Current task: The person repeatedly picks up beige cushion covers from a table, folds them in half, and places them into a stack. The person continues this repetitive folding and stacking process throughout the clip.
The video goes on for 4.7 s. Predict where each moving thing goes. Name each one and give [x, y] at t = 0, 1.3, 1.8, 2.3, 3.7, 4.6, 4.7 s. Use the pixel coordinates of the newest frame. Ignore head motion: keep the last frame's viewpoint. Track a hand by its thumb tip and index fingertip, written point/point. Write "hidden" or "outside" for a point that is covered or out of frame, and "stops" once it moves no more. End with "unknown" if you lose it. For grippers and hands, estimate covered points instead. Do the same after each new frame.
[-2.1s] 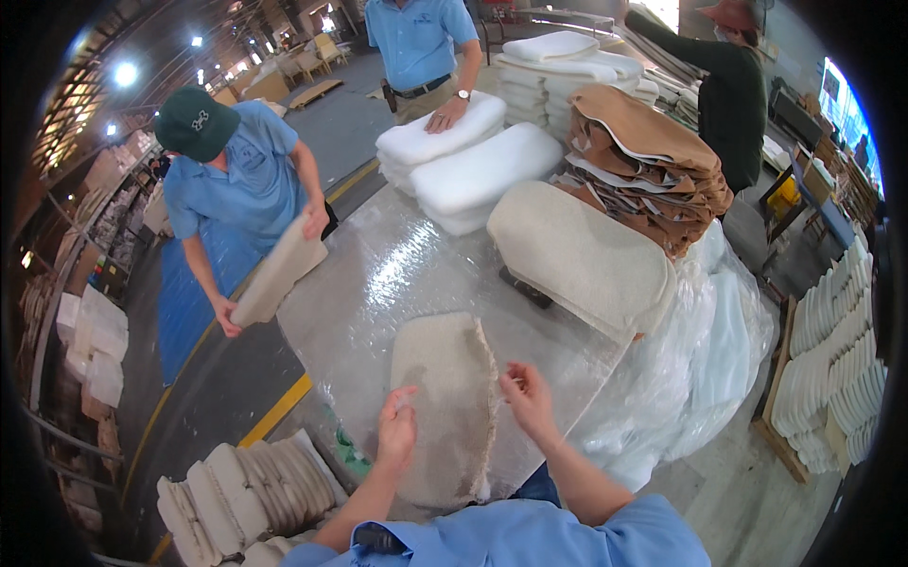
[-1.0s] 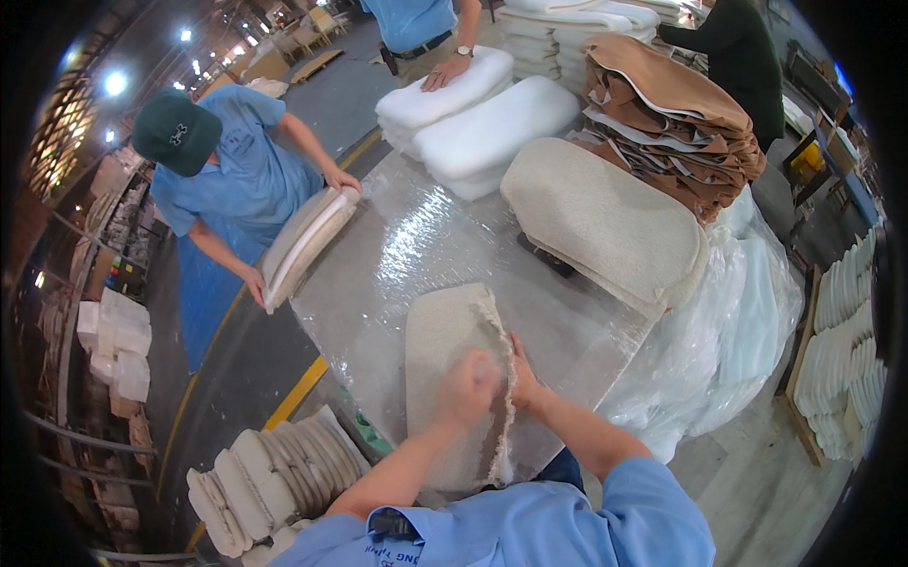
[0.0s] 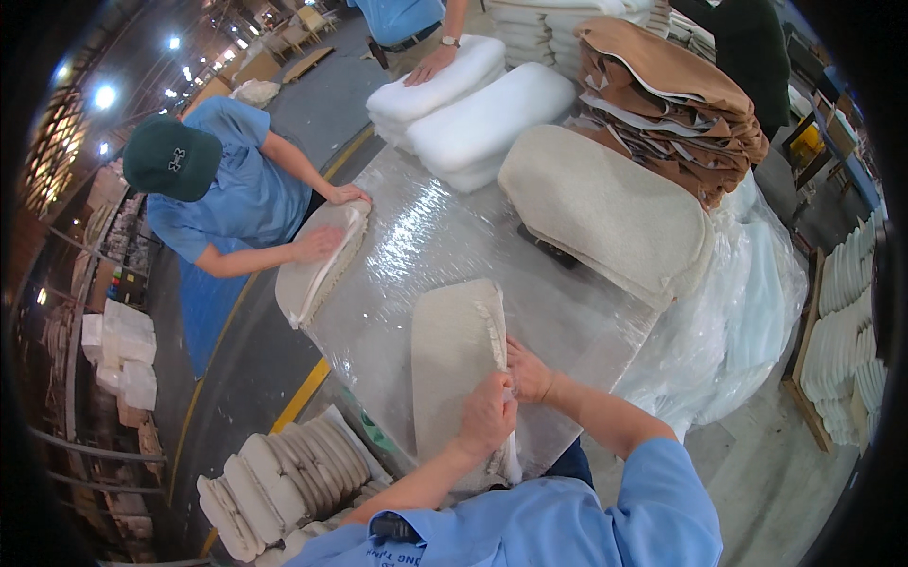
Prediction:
left hand: [512, 395]/[508, 380] [452, 319]/[468, 294] [453, 318]/[469, 297] [452, 319]/[466, 298] [451, 329]/[463, 299] [454, 325]/[471, 292] [455, 324]/[473, 291]
right hand: [494, 392]/[476, 362] [486, 375]/[481, 334] [489, 370]/[484, 336] [485, 370]/[480, 335] [488, 364]/[484, 322] [495, 346]/[491, 316] [496, 346]/[492, 316]

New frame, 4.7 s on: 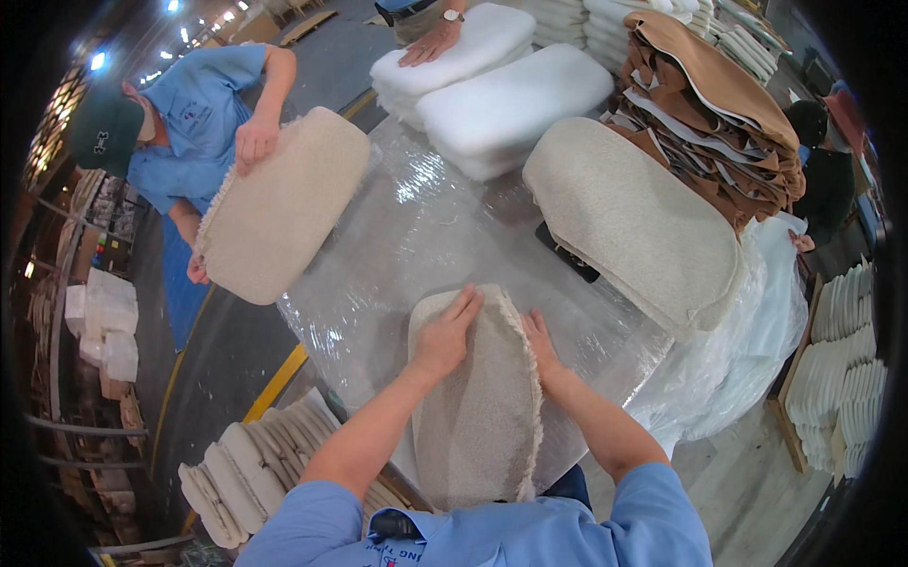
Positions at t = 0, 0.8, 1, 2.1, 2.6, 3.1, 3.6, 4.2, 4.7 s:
left hand: [456, 326]/[479, 291] [478, 402]/[499, 367] [486, 462]/[505, 433] [409, 455]/[408, 444] [406, 450]/[400, 438] [399, 449]/[392, 440] [499, 438]/[482, 425] [481, 413]/[468, 422] [480, 404]/[477, 407]
right hand: [498, 351]/[495, 317] [450, 287]/[440, 256] [433, 337]/[420, 296] [431, 458]/[419, 412] [472, 368]/[473, 322] [481, 387]/[471, 348] [545, 420]/[543, 408] [499, 381]/[509, 362] [514, 367]/[517, 358]

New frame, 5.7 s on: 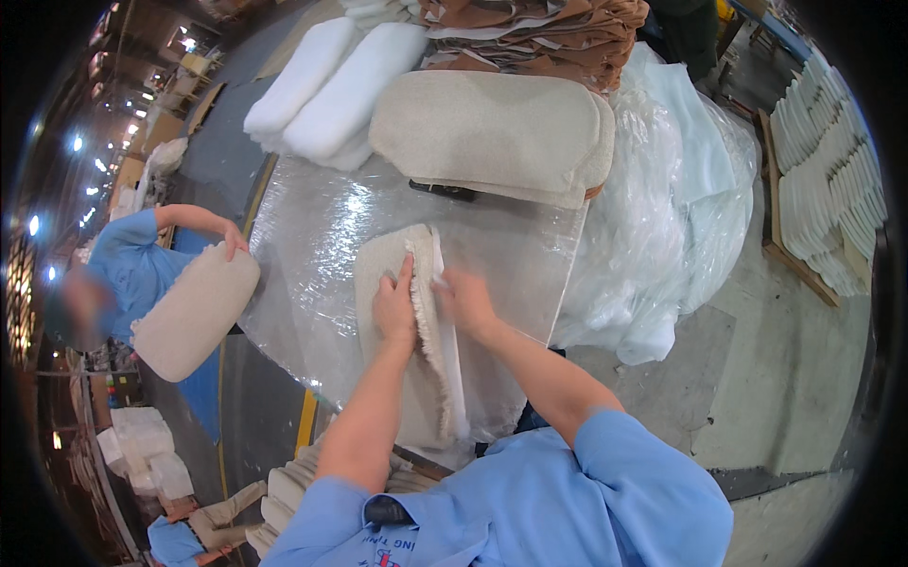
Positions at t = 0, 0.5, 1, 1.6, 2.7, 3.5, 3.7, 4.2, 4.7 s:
small scrap of white padding: [440, 282] [480, 332] [573, 299] [560, 326] [374, 412] hidden hidden hidden hidden
left hand: [410, 281]/[408, 260] [414, 281]/[412, 256] [407, 284]/[405, 264] [441, 394]/[440, 370] [371, 414]/[365, 407] [386, 398]/[386, 395] [362, 417]/[366, 415] [379, 412]/[371, 411] [405, 380]/[372, 364]
right hand: [439, 289]/[445, 282] [494, 339]/[487, 319] [564, 305]/[565, 296] [547, 339]/[548, 340] [396, 344]/[380, 334] [398, 359]/[382, 346] [387, 351]/[377, 338] [375, 283]/[363, 257] [403, 334]/[385, 297]

